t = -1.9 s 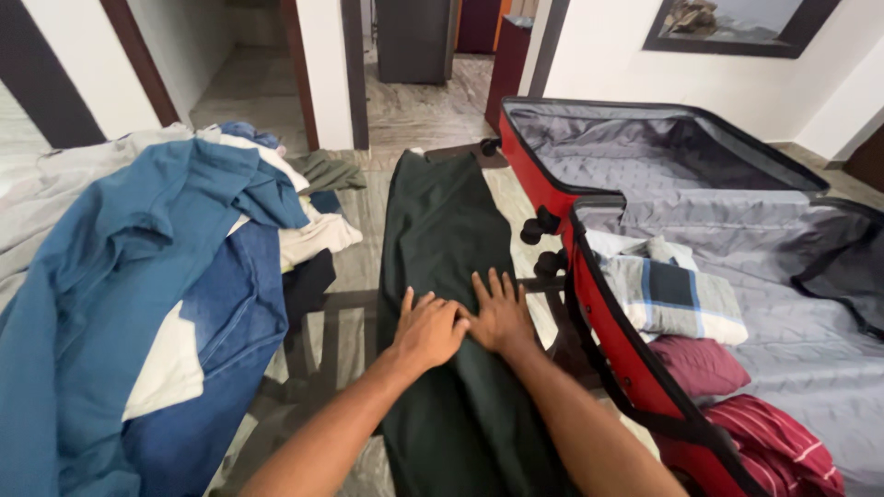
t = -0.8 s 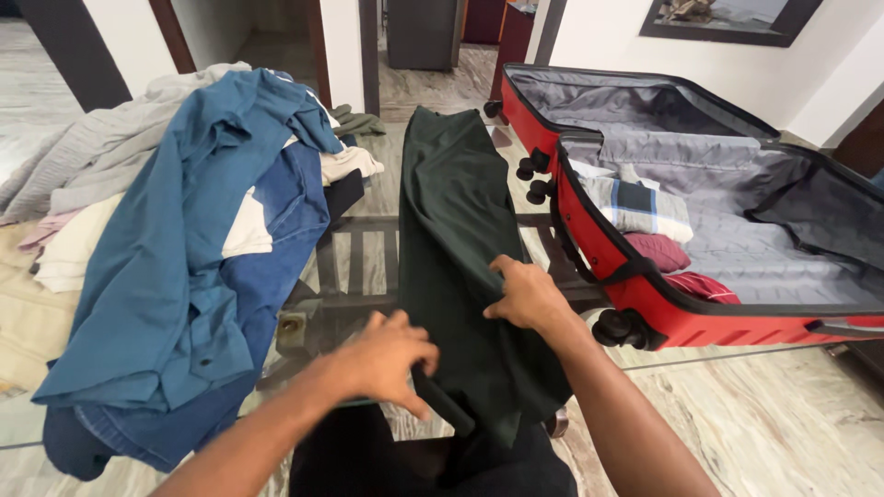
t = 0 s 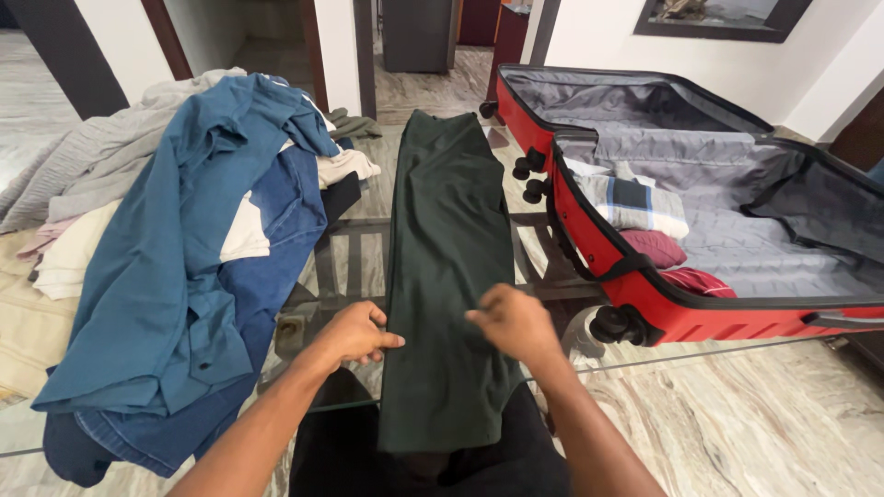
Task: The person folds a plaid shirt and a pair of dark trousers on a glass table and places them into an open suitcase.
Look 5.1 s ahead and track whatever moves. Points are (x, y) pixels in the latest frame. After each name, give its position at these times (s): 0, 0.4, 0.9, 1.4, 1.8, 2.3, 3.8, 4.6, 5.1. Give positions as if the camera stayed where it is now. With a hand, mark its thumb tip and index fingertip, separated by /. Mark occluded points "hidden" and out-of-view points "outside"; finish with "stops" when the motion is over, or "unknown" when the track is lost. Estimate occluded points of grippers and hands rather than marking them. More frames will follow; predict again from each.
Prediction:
dark green trousers: (449, 269) (451, 272) (451, 274) (447, 270) (456, 264) (448, 239) (463, 248) (452, 240) (450, 229)
left hand: (400, 339)/(383, 329) (406, 353)/(385, 333) (403, 363)/(375, 329) (451, 341)/(418, 292) (463, 321)/(429, 295) (503, 217)/(501, 198) (452, 241)/(424, 211) (454, 244)/(429, 217) (452, 217)/(429, 194)
right hand: (464, 320)/(482, 305) (488, 341)/(522, 315) (510, 431)/(526, 393) (472, 318)/(495, 288) (489, 324)/(519, 308) (450, 266)/(473, 239) (467, 248)/(486, 224) (449, 256)/(472, 233) (451, 227)/(468, 207)

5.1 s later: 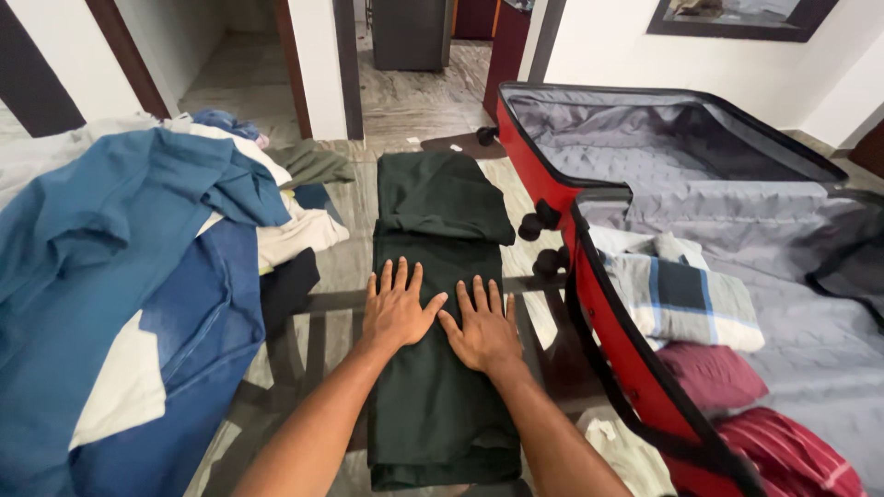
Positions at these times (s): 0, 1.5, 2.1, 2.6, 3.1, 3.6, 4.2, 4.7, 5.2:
dark green trousers: (441, 311) (436, 339) (435, 311) (437, 323) (442, 347) (434, 345) (433, 392) (434, 374) (425, 339)
right hand: (442, 314)/(464, 281) (440, 362)/(466, 322) (445, 321)/(467, 293) (459, 412)/(476, 363) (470, 492)/(483, 423) (513, 488)/(496, 438) outside (532, 459)/(521, 459) (510, 486)/(506, 420)

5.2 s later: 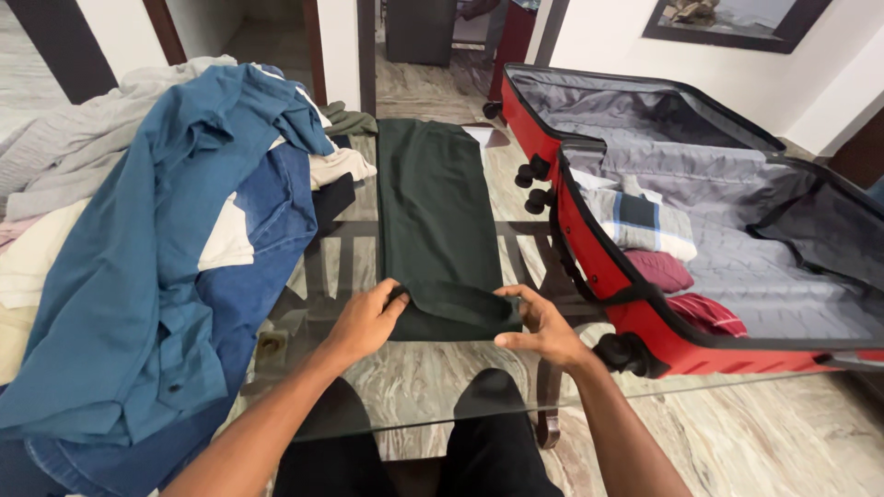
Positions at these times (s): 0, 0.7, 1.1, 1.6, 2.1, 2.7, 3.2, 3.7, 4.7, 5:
left hand: (405, 299)/(399, 297) (441, 341)/(429, 289) (401, 343)/(402, 308) (403, 316)/(393, 315) (402, 312)/(391, 319) (403, 299)/(384, 260) (441, 321)/(428, 279) (394, 341)/(389, 309) (398, 254)/(379, 251) (419, 299)/(402, 259)
right hand: (498, 340)/(497, 299) (445, 334)/(462, 286) (490, 340)/(482, 293) (500, 332)/(496, 325) (514, 331)/(506, 329) (491, 299)/(502, 267) (455, 321)/(464, 283) (493, 343)/(490, 309) (496, 275)/(504, 254) (474, 294)/(475, 267)

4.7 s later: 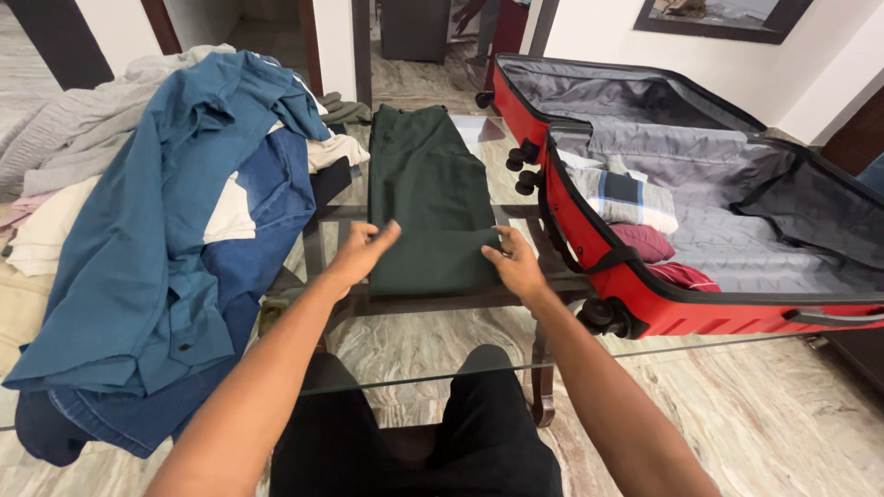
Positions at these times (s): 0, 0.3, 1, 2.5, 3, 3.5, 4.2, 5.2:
dark green trousers: (430, 204) (427, 206) (432, 206) (432, 229) (433, 234) (434, 243) (431, 242) (426, 248)
left hand: (391, 231)/(373, 231) (412, 273)/(395, 236) (398, 273)/(384, 262) (410, 325)/(408, 272) (391, 278)/(379, 283) (395, 296)/(374, 241) (389, 295)/(386, 280) (379, 274)/(352, 236)
right hand: (485, 250)/(492, 230) (464, 267)/(465, 242) (497, 289)/(484, 271) (467, 327)/(468, 271) (505, 324)/(492, 293) (492, 283)/(519, 256) (504, 327)/(486, 278) (484, 269)/(507, 252)

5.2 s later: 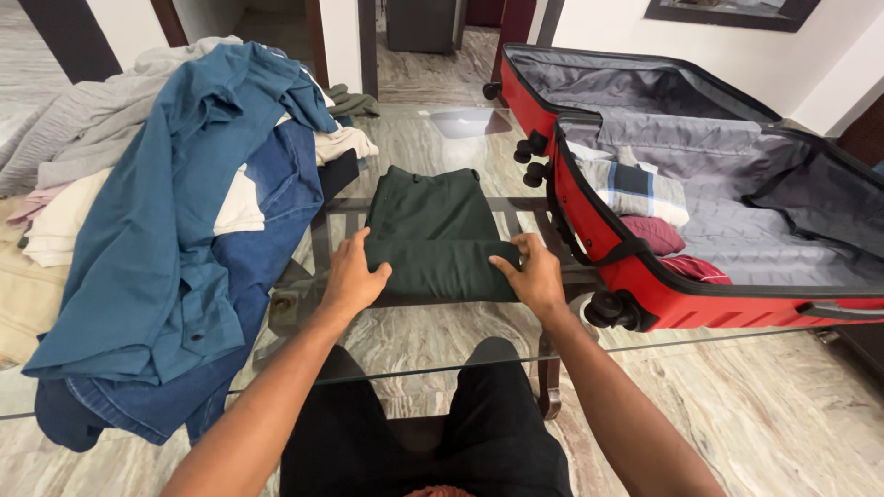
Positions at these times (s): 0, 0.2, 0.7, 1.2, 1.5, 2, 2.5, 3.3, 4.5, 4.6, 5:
dark green trousers: (437, 239) (438, 242) (436, 240) (438, 249) (437, 258) (444, 256) (448, 258) (454, 266) (438, 287) (439, 284) (568, 243)
left hand: (389, 265)/(362, 227) (388, 257)/(362, 225) (397, 256)/(389, 227) (426, 323)/(408, 257) (420, 318)/(408, 277) (423, 266)/(394, 240) (429, 252)/(408, 241) (432, 273)/(381, 205) (397, 293)/(420, 255) (400, 316)/(422, 262) (495, 245)/(498, 209)
right hand: (495, 261)/(518, 244) (502, 253)/(518, 242) (491, 252)/(503, 240) (463, 323)/(475, 256) (495, 346)/(479, 271) (501, 265)/(499, 253) (490, 267)/(508, 263) (477, 253)/(469, 234) (478, 344)/(481, 273) (486, 327)/(487, 274) (641, 218)/(641, 203)

